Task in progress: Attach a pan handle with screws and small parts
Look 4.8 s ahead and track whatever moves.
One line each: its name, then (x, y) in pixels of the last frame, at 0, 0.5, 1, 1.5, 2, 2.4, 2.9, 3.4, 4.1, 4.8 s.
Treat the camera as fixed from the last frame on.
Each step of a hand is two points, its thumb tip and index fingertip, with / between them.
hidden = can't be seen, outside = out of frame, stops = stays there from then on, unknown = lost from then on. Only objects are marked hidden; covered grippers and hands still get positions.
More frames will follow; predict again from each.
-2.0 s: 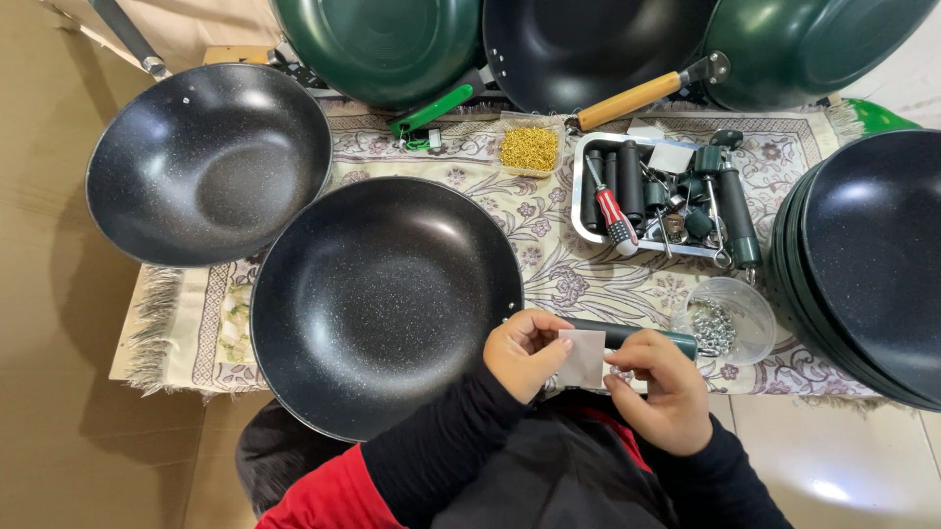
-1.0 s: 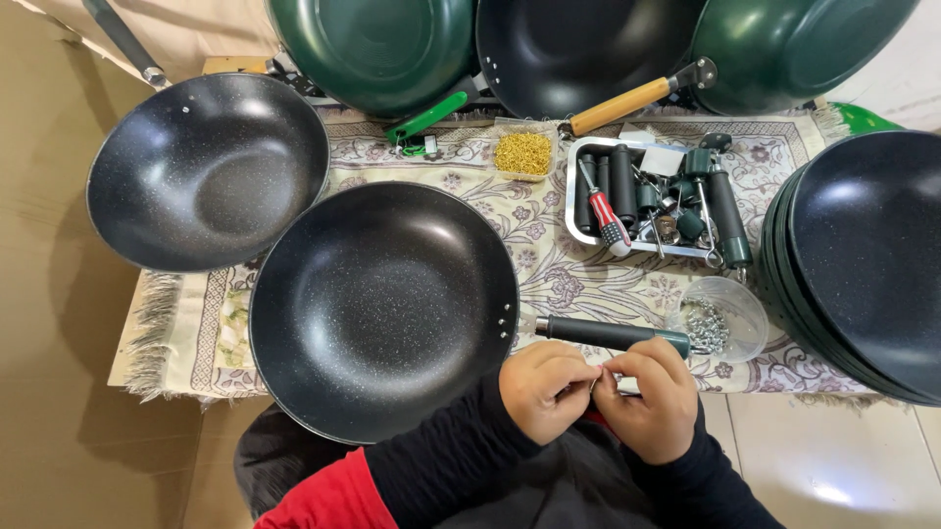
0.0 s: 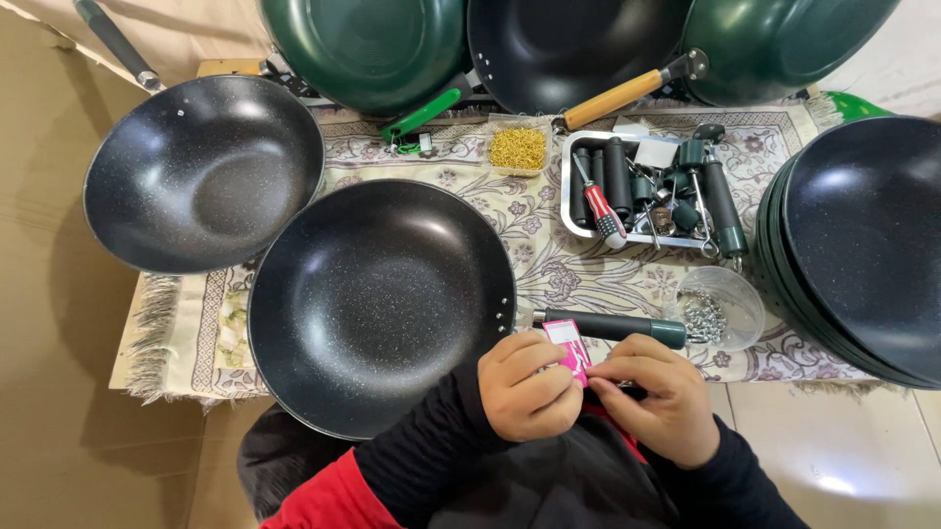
pink and white tag with small chain: (568, 350) (572, 362) (577, 360) (581, 361) (578, 361) (588, 376) (591, 384) (605, 398) (607, 408) (634, 396)
left hand: (572, 378)/(573, 391) (579, 402)/(580, 410) (581, 395)/(579, 403) (575, 396)/(578, 399) (564, 354)/(571, 333) (579, 365)/(577, 360) (582, 361)/(590, 353) (601, 384)/(602, 370) (610, 384)/(606, 378) (626, 391)/(636, 358)
right hand: (592, 376)/(590, 372) (590, 390)/(592, 386) (599, 379)/(600, 391) (607, 377)/(595, 377) (635, 369)/(616, 350) (598, 370)/(593, 353) (645, 368)/(633, 367) (622, 365)/(615, 370) (619, 385)/(611, 371) (643, 387)/(638, 387)

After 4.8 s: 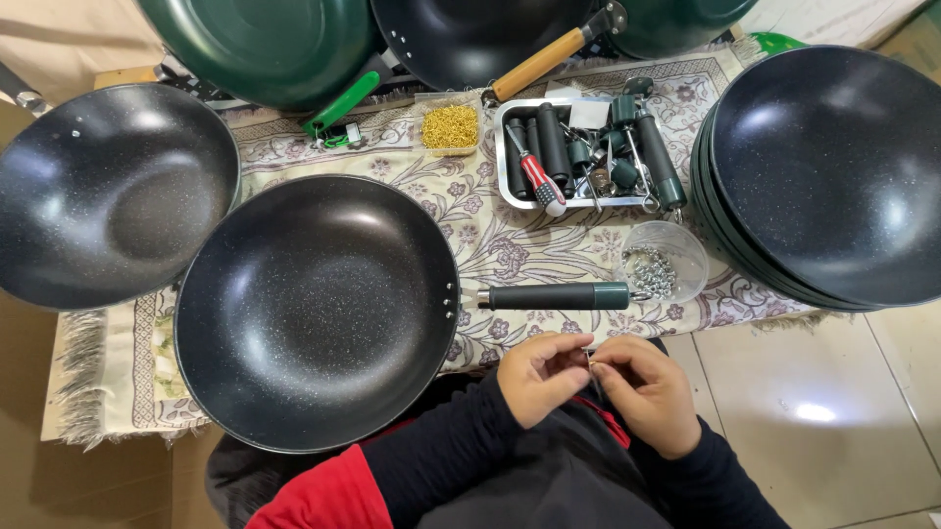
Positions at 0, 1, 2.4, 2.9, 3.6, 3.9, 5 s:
pink and white tag with small chain: (593, 376) (589, 375) (592, 392) (585, 400) (583, 385) (584, 390) (597, 386)
left hand: (584, 373)/(591, 338) (577, 363)/(581, 354) (581, 372)/(587, 366) (575, 380)/(575, 382) (574, 384)/(576, 387) (578, 385)/(578, 385) (584, 379)/(593, 377)
right hand: (599, 366)/(595, 367) (613, 366)/(611, 365) (616, 357)/(610, 354) (590, 392)/(579, 366) (592, 389)/(591, 387) (588, 387)/(585, 388) (610, 379)/(609, 379)

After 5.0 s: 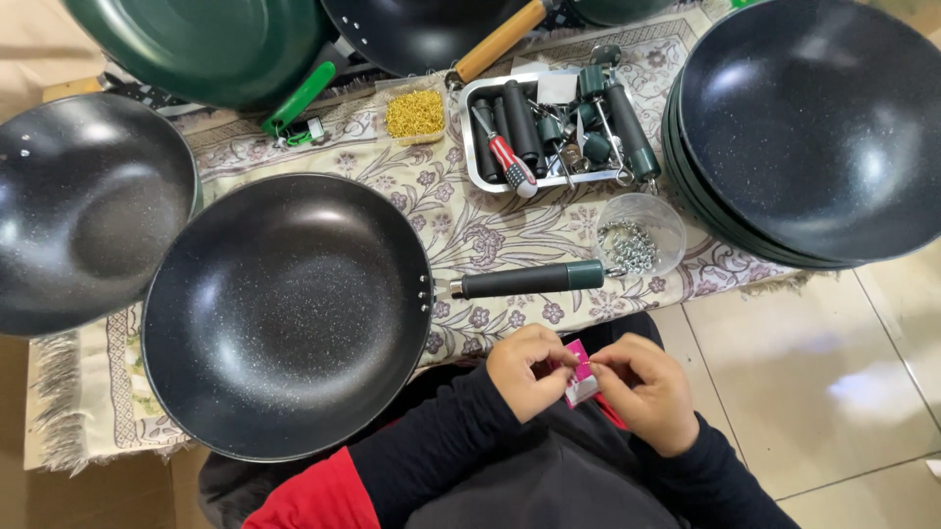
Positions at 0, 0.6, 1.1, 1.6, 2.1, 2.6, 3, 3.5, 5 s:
pink and white tag with small chain: (579, 373) (581, 375) (581, 380) (576, 377) (574, 376) (574, 379) (573, 381) (573, 381) (573, 395)
left hand: (567, 367)/(575, 365) (571, 366)/(581, 346) (582, 367)/(586, 344) (575, 364)/(579, 341) (574, 364)/(577, 339) (574, 366)/(577, 340) (575, 366)/(577, 341) (575, 367)/(577, 344) (581, 374)/(579, 380)
right hand: (591, 366)/(591, 366) (610, 364)/(608, 359) (597, 361)/(591, 356) (592, 361)/(588, 358) (590, 360)/(586, 353) (584, 360)/(583, 357) (586, 364)/(583, 359) (586, 364)/(582, 359) (588, 383)/(584, 376)

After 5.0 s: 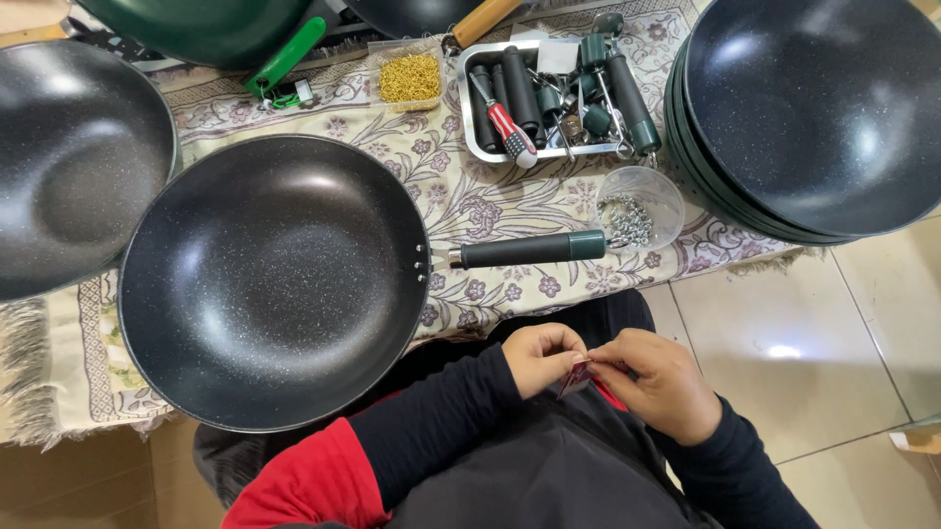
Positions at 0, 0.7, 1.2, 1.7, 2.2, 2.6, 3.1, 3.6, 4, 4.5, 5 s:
pink and white tag with small chain: (575, 378) (575, 382) (578, 376) (588, 370) (585, 374) (579, 352) (573, 351) (570, 354) (573, 351) (581, 349) (592, 352)
left hand: (582, 357)/(581, 362) (582, 365)/(582, 370) (572, 347)/(580, 352) (574, 352)/(578, 355) (580, 356)/(585, 358) (602, 376)/(584, 343) (588, 345)/(589, 347) (589, 350)/(592, 351) (581, 352)/(581, 350) (586, 350)/(587, 342) (588, 354)/(595, 357)
right hand: (592, 366)/(588, 359) (591, 373)/(593, 369) (588, 371)/(586, 349) (587, 377)/(585, 365) (591, 367)/(596, 372) (596, 340)/(601, 347) (599, 330)/(599, 337) (599, 309)/(595, 318) (605, 310)/(603, 316) (603, 323)/(604, 330) (609, 310)/(607, 319)

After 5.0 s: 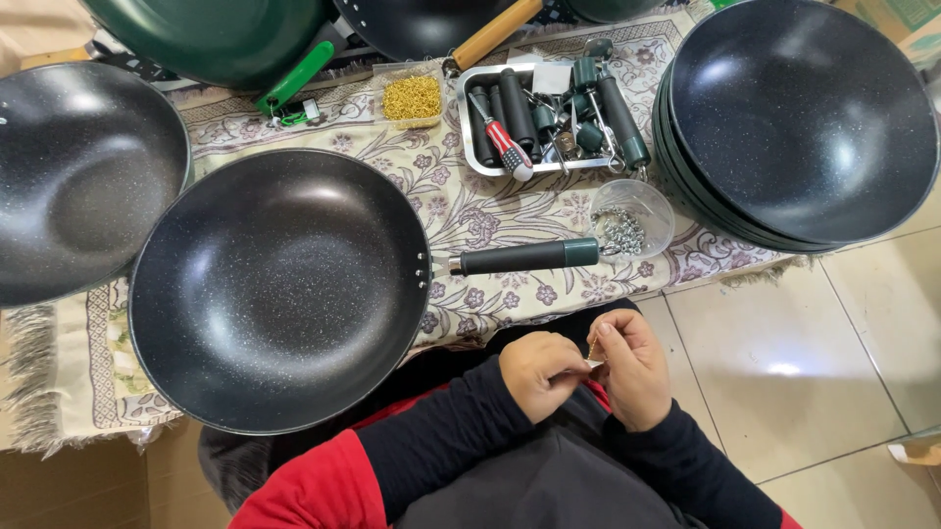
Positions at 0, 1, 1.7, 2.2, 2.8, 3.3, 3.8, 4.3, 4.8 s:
pink and white tag with small chain: (587, 366) (565, 356) (559, 364) (574, 351) (587, 348) (575, 316) stops
left hand: (583, 368)/(589, 371) (555, 342)/(556, 345) (555, 345)/(553, 351) (569, 347)/(577, 351) (587, 329)/(597, 317) (567, 291)/(584, 262) (563, 301)/(573, 276) (591, 296)/(573, 295) (589, 296)/(575, 292)
right hand: (603, 325)/(601, 334) (580, 349)/(574, 339) (558, 358)/(561, 350) (577, 351)/(574, 332) (606, 326)/(600, 322) (608, 291)/(607, 287) (594, 285)/(588, 282) (596, 298)/(590, 295) (590, 294)/(583, 286)

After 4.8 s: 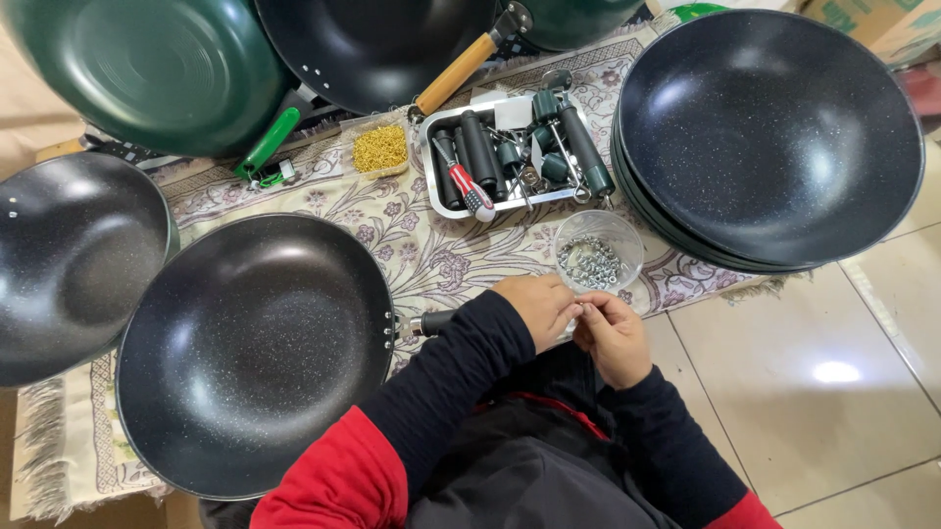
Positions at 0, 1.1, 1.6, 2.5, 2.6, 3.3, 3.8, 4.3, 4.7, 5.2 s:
pink and white tag with small chain: (569, 329) (574, 328) (573, 319) (569, 342) (567, 344) (581, 348) (578, 341) (575, 333) (572, 323) hidden
left hand: (579, 308)/(567, 304) (574, 323)/(565, 310) (569, 341)/(566, 341) (590, 312)/(576, 319) (588, 312)/(575, 318) (587, 298)/(582, 303) (592, 351)/(592, 352) (568, 291)/(568, 291) (574, 288)/(583, 268) (584, 288)/(594, 271)
right hand: (585, 304)/(577, 297) (589, 313)/(584, 309) (593, 308)/(587, 303) (585, 320)/(581, 317) (585, 322)/(581, 315) (588, 315)/(588, 312) (595, 300)/(600, 299) (583, 302)/(585, 301) (581, 293)/(582, 291) (570, 294)/(571, 293)

